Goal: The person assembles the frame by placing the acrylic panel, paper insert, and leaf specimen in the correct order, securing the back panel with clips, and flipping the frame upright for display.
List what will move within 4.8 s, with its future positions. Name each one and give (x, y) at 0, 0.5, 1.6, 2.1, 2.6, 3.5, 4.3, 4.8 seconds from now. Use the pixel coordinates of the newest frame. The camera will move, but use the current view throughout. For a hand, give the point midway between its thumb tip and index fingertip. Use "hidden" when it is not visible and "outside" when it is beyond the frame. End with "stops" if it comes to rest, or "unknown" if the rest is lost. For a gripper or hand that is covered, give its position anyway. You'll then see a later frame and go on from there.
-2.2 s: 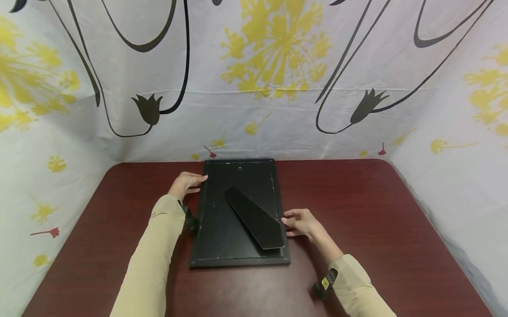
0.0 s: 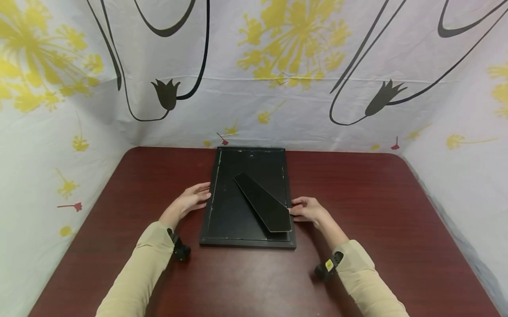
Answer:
left hand: (215, 189) (215, 189) (214, 189) (215, 190) (215, 190) (214, 190) (216, 201) (230, 219)
right hand: (294, 207) (293, 203) (293, 193) (292, 173) stops

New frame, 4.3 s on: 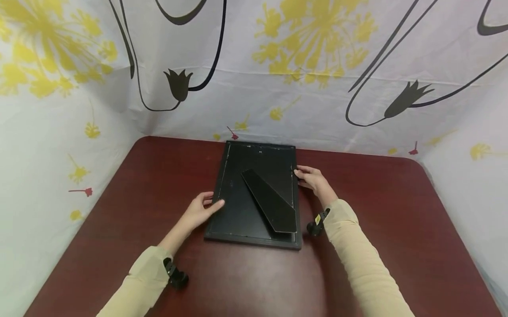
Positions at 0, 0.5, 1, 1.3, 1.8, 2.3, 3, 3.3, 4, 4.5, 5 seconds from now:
black picture frame with leaves: (256, 192) (256, 192) (256, 192) (256, 192) (257, 193) (258, 194) (262, 185) (262, 181) (269, 165) (273, 154) (276, 143)
left hand: (223, 196) (236, 216) (237, 214) (236, 212) (223, 186) (227, 181) (226, 175) (225, 173) (227, 160) (228, 152) (231, 145)
right hand: (301, 168) (302, 169) (301, 169) (301, 170) (302, 179) (300, 181) (307, 175) (310, 171) (321, 157) (328, 148) (331, 143)

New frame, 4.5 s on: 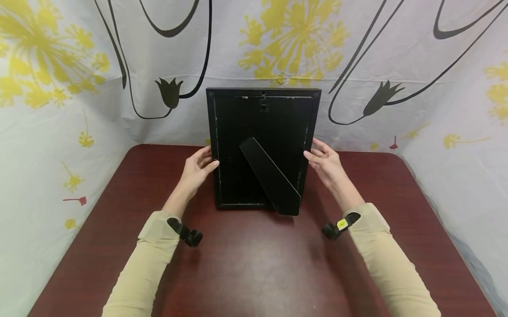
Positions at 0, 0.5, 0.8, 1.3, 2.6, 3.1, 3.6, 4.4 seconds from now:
black picture frame with leaves: (261, 152) (263, 142) (263, 139) (262, 138) (263, 143) (266, 148) (267, 149) (264, 143)
left hand: (220, 153) (222, 147) (222, 145) (222, 146) (223, 161) (224, 166) stops
right hand: (312, 145) (314, 140) (313, 138) (309, 145) (297, 190) (298, 197) (300, 198) (293, 207)

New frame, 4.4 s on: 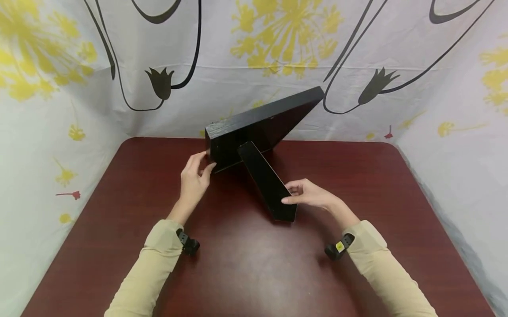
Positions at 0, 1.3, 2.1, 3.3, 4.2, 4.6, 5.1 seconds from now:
right hand: (288, 198) (285, 186) (285, 185) (280, 177) (284, 178) (288, 173) (293, 155)

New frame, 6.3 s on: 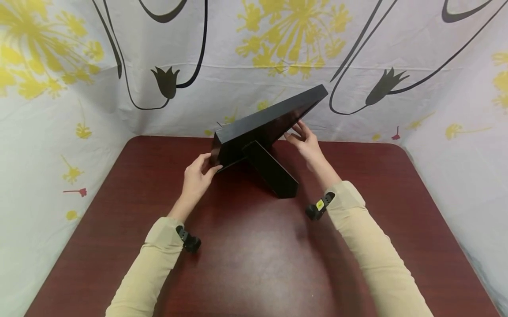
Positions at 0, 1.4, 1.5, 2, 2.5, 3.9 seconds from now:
black picture frame with leaves: (261, 132) (275, 136) (277, 136) (281, 140) (280, 144) hidden
left hand: (222, 161) (271, 183) (274, 183) (256, 169) (234, 157) unknown
right hand: (297, 127) (275, 170) (279, 169) (300, 164) (314, 156) unknown

